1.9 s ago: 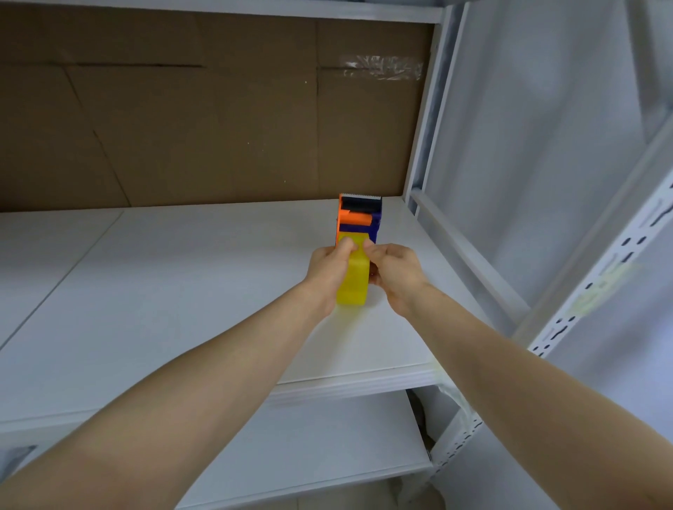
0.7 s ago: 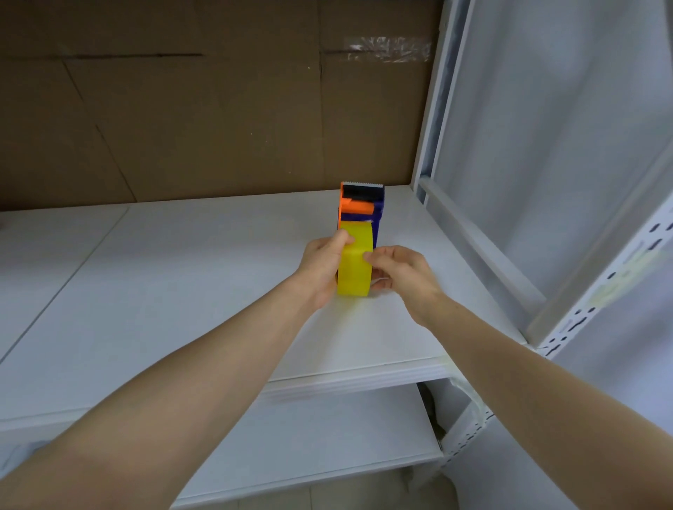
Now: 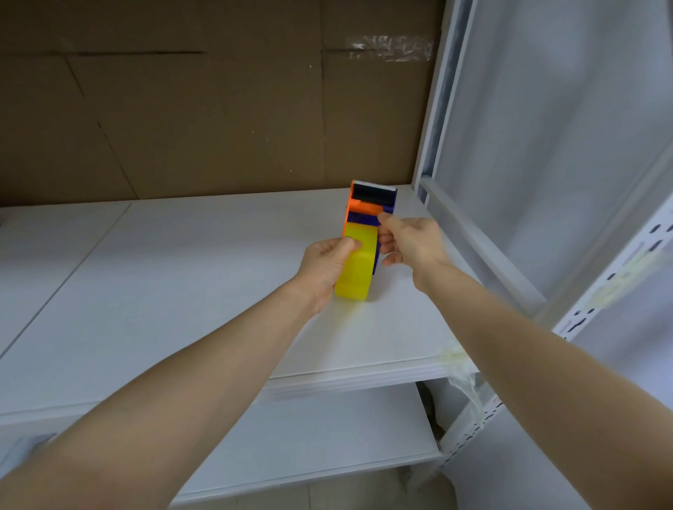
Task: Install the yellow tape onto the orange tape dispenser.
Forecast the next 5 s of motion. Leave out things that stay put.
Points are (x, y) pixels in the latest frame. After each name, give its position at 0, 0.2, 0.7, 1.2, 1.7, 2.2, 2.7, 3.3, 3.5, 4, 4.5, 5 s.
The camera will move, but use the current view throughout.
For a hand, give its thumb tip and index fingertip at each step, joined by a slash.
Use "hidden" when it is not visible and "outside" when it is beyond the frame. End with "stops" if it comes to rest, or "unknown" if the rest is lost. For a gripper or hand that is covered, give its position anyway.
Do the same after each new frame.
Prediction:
orange and blue tape dispenser with yellow tape roll: (363, 242) (368, 242) (378, 240) (381, 240) (383, 238) (383, 239) (377, 240) (384, 246) (387, 247) (389, 253) stops
left hand: (359, 243)/(364, 246) (364, 246)/(371, 247) (391, 252)/(388, 247) (396, 249)/(395, 245) (397, 245)/(392, 246) (399, 260)/(394, 248) (383, 241)/(384, 252) (396, 248)/(393, 251) (399, 237)/(394, 250) (396, 229)/(389, 252) (396, 238)/(394, 257) (385, 240)/(379, 253)
right hand: (379, 217)/(377, 234) (378, 225)/(386, 236) (399, 229)/(393, 232) (402, 226)/(396, 228) (378, 236)/(399, 215) (388, 214)/(385, 213) (392, 225)/(386, 225) (396, 201)/(406, 205) (408, 203)/(416, 210) (414, 199)/(414, 199) (411, 195)/(411, 196) (416, 197)/(418, 198)

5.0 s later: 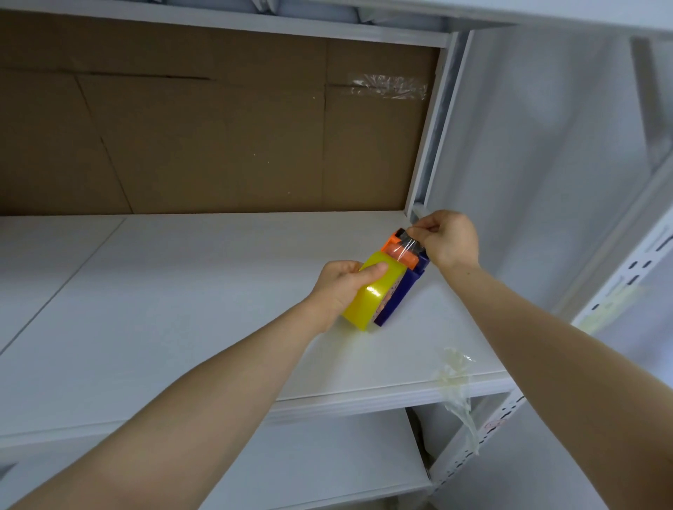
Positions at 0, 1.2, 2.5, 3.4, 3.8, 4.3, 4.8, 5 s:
orange and blue tape dispenser with yellow tape roll: (385, 281) (383, 287) (380, 288) (373, 287) (374, 288) (377, 288) (366, 281) (364, 273)
left hand: (386, 265)/(380, 277) (376, 257)/(374, 277) (366, 257)/(369, 274) (357, 260)/(362, 277) (359, 259)/(363, 277) (361, 257)/(365, 274) (345, 249)/(350, 266) (335, 247)/(351, 260)
right hand: (414, 225)/(415, 226) (421, 215)/(424, 218) (415, 245)/(423, 252) (388, 227)/(389, 238) (394, 228)/(401, 236) (399, 233)/(403, 239) (402, 254)/(392, 259) (364, 285)/(369, 271)

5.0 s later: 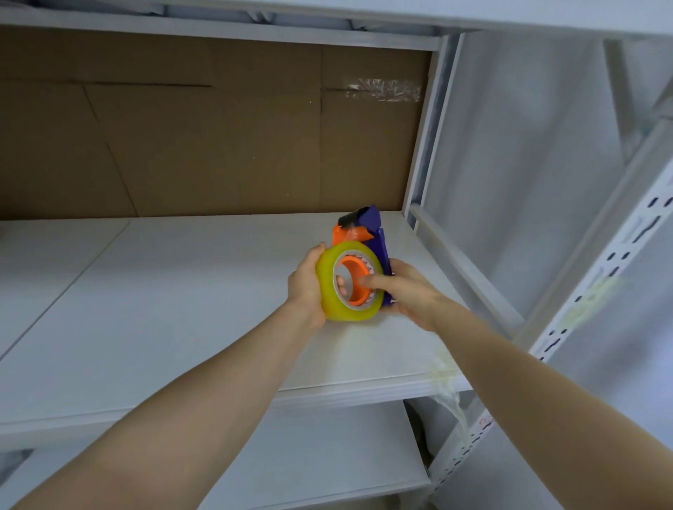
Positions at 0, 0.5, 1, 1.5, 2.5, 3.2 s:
orange and blue tape dispenser with yellow tape roll: (355, 269) (304, 259) (51, 283) outside outside outside
left hand: (327, 244)/(343, 257) (245, 240)/(283, 262) outside outside outside outside
right hand: (355, 281)/(361, 268) (317, 264)/(324, 249) (71, 289)/(80, 275) outside outside outside

